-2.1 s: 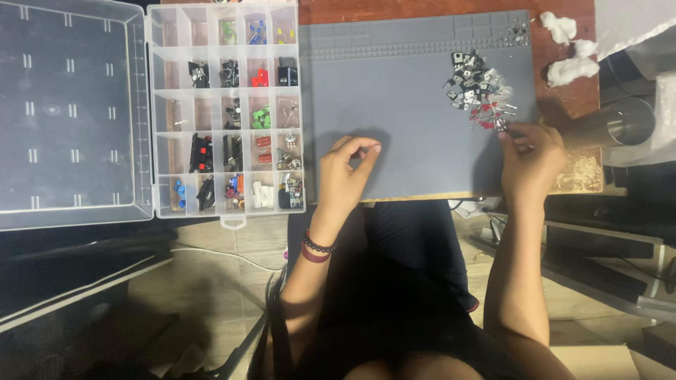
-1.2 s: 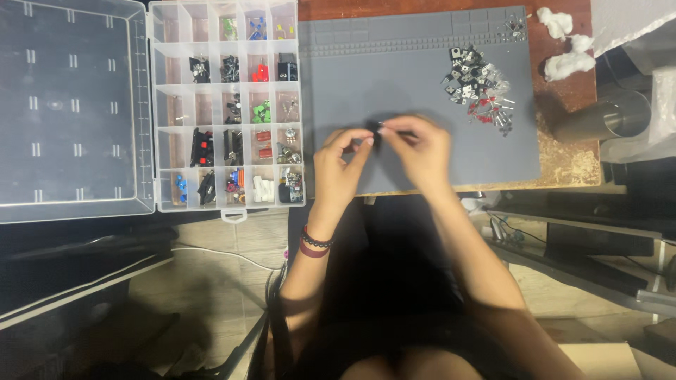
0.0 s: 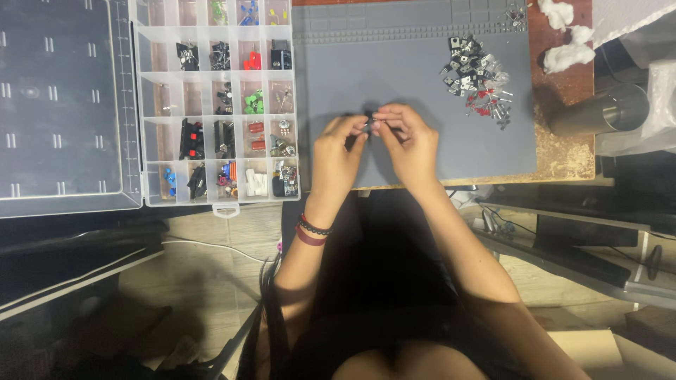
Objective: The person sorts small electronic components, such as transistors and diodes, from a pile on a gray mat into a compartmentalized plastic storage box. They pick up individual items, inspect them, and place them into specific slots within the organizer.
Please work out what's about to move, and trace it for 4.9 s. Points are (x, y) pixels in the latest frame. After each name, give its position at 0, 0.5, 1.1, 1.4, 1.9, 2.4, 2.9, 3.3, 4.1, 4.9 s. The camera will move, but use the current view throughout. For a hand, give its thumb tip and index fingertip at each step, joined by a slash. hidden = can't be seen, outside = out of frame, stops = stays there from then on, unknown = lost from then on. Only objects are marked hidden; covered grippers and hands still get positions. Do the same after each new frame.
small dark component with wire leads: (369, 123) (369, 118) (371, 125) (365, 124) (370, 127) (374, 126) (355, 127) (241, 103) (152, 106) hidden
left hand: (364, 136)/(367, 120) (364, 120)/(365, 118) (370, 130)/(374, 121) (365, 130)/(366, 120) (363, 124)/(365, 126) (371, 130)/(374, 115) (351, 126)/(350, 128) (364, 153)/(360, 162) (357, 160)/(343, 172) (362, 131)/(363, 129)
right hand: (377, 122)/(379, 111) (383, 118)/(384, 107) (376, 121)/(372, 128) (372, 121)/(370, 139) (373, 130)/(378, 120) (381, 122)/(374, 126) (359, 131)/(359, 123) (247, 101)/(243, 95) (155, 102)/(148, 108) (387, 119)/(391, 107)

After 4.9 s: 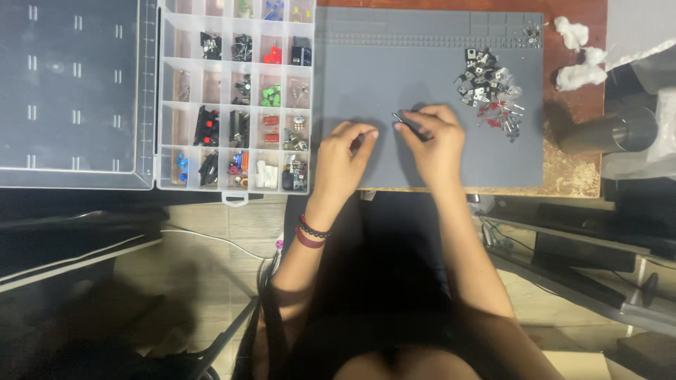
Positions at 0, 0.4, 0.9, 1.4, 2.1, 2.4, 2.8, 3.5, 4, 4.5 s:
small dark component with wire leads: (396, 115) (391, 125) (386, 123) (393, 123) (387, 125) (394, 125) (393, 127) (385, 125) (385, 126) (354, 101)
left hand: (375, 133)/(376, 131) (385, 133)/(387, 112) (380, 123)/(382, 121) (391, 129)/(392, 115) (382, 119)/(384, 126) (388, 127)/(391, 119) (388, 129)/(390, 120) (381, 123)/(385, 134) (380, 124)/(380, 127) (362, 127)/(372, 132)
right hand: (399, 125)/(404, 113) (396, 124)/(397, 122) (390, 124)/(394, 118) (401, 119)/(397, 118) (391, 128)/(392, 123) (401, 124)/(397, 132) (398, 122)/(393, 142) (392, 126)/(389, 121) (390, 125)/(392, 119) (361, 101)/(360, 100)

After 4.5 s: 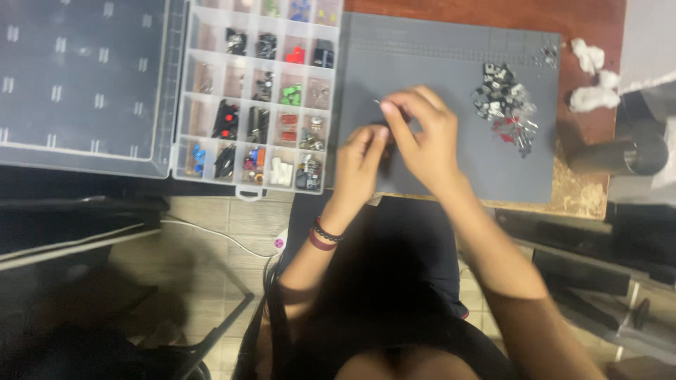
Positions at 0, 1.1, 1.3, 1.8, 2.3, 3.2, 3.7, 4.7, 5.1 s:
small dark component with wire leads: hidden hidden hidden hidden hidden (500, 138) (404, 139) (404, 134) (401, 131)
left hand: (381, 129)/(390, 135) (385, 140)/(390, 138) (385, 133)/(389, 133) (399, 137)/(403, 138) (397, 135)/(401, 137) (402, 136)/(404, 133) (401, 138)/(405, 128) (401, 136)/(405, 131) (395, 130)/(400, 127)
right hand: (385, 103)/(383, 103) (351, 16)/(350, 9) (538, 65)/(541, 72) (518, 144)/(524, 132) (539, 140)/(536, 134) (506, 138)/(512, 128) (410, 137)/(413, 134) (411, 132)/(407, 129) (405, 133)/(413, 125)

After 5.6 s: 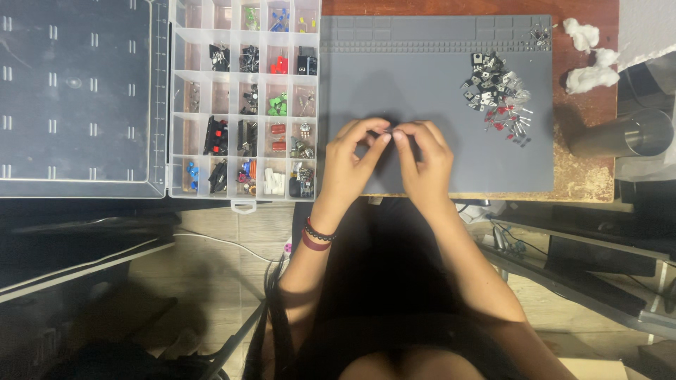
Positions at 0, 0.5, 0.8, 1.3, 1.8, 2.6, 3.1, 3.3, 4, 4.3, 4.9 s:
small dark component with wire leads: (391, 131) (388, 129) (388, 130) (387, 128) (383, 129) (351, 93) (185, 92) (190, 97) hidden hidden hidden
left hand: (389, 136)/(388, 125) (382, 130)/(388, 127) (381, 131)/(387, 129) (381, 133)/(385, 122) (375, 130)/(381, 121) (366, 146)/(374, 142) (350, 164)/(348, 169) (351, 161)/(350, 167) (387, 144)/(395, 138) (411, 142)/(414, 137) (410, 141)/(415, 134)
right hand: (396, 131)/(394, 132) (389, 134)/(393, 126) (392, 133)/(391, 123) (396, 128)/(392, 127) (389, 131)/(388, 123) (362, 90)/(353, 98) (187, 95)/(189, 95) (187, 99)/(186, 95) (540, 82)/(538, 98) (527, 149)/(544, 137) (496, 124)/(506, 120)

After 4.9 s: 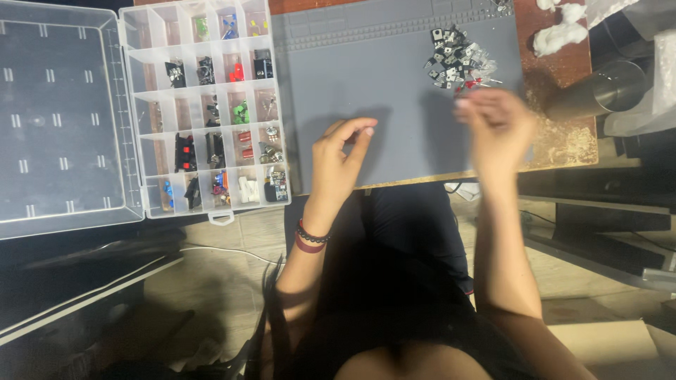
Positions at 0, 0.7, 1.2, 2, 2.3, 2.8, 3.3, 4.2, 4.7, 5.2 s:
small dark component with wire leads: (459, 99) (354, 122) (350, 126) (341, 125) (335, 126) (337, 126) (333, 130) (203, 117) (133, 103) hidden
left hand: (370, 130)/(375, 122) (350, 126)/(351, 113) (345, 124)/(348, 124) (333, 129)/(338, 120) (326, 126)/(331, 119) (328, 129)/(328, 124) (326, 134)/(327, 126) (330, 150)/(329, 152) (344, 163)/(330, 177) (331, 146)/(333, 136)
right hand: (460, 100)/(469, 94) (360, 116)/(359, 124) (355, 127)/(355, 122) (345, 125)/(346, 120) (338, 127)/(339, 122) (338, 130)/(341, 117) (343, 127)/(340, 127) (202, 112)/(210, 110) (137, 112)/(123, 102) (417, 55)/(421, 65)

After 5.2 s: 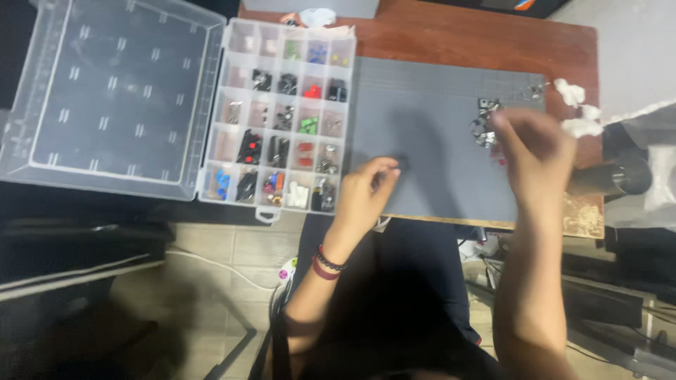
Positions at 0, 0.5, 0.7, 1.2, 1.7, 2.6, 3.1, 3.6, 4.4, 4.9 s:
red LED: hidden hidden hidden hidden (510, 172) (475, 168) (410, 159) (402, 160) stops
left hand: (394, 173)/(397, 166) (418, 167)/(417, 161) (419, 168)/(419, 162) (416, 169)/(416, 165) (420, 172)/(419, 169) (431, 167)/(433, 162) (407, 161)/(407, 154) (401, 161)/(400, 157) stops
right hand: (495, 115)/(494, 124) (532, 186)/(540, 172) (524, 178)/(531, 169) (522, 179)/(526, 174) (510, 177)/(518, 172) (481, 166)/(479, 168) (421, 158)/(412, 160) (409, 161)/(407, 159) (409, 161)/(409, 162) (406, 159)/(403, 159)

